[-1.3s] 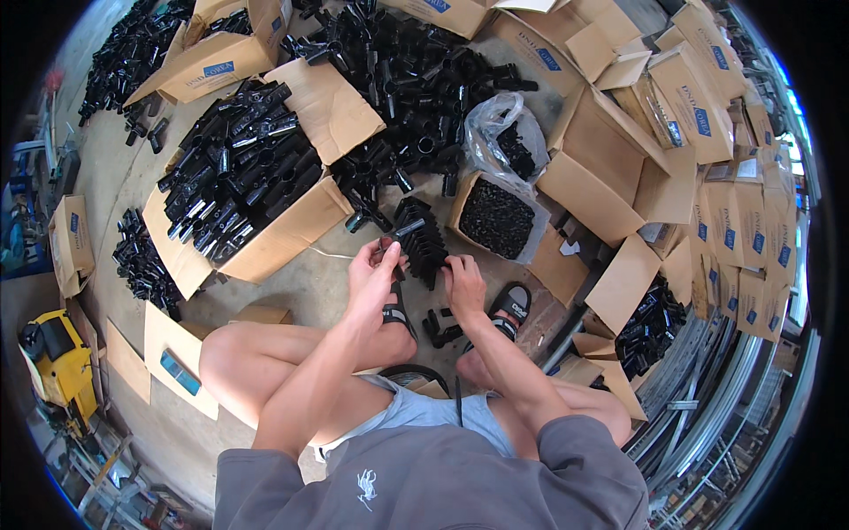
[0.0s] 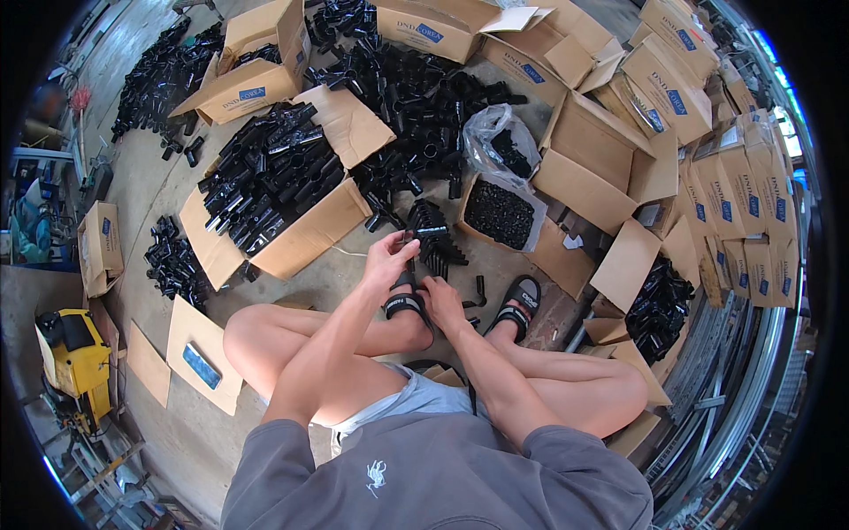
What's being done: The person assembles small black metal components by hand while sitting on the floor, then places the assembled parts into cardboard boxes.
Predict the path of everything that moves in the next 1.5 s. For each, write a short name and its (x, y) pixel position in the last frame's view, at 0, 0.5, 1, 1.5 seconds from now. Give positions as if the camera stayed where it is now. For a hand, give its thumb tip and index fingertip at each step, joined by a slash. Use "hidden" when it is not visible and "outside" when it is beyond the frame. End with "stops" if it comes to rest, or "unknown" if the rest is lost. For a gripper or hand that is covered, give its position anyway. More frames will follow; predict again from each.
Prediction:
black metal pipe joint: (427, 233) (447, 242) (452, 239) (453, 236)
left hand: (416, 242)/(414, 234) (435, 251)/(435, 240) (438, 248)/(437, 234) (440, 251)/(431, 229)
right hand: (424, 290)/(426, 281) (465, 249)/(465, 248) (467, 243)/(467, 242) (468, 239)/(467, 239)

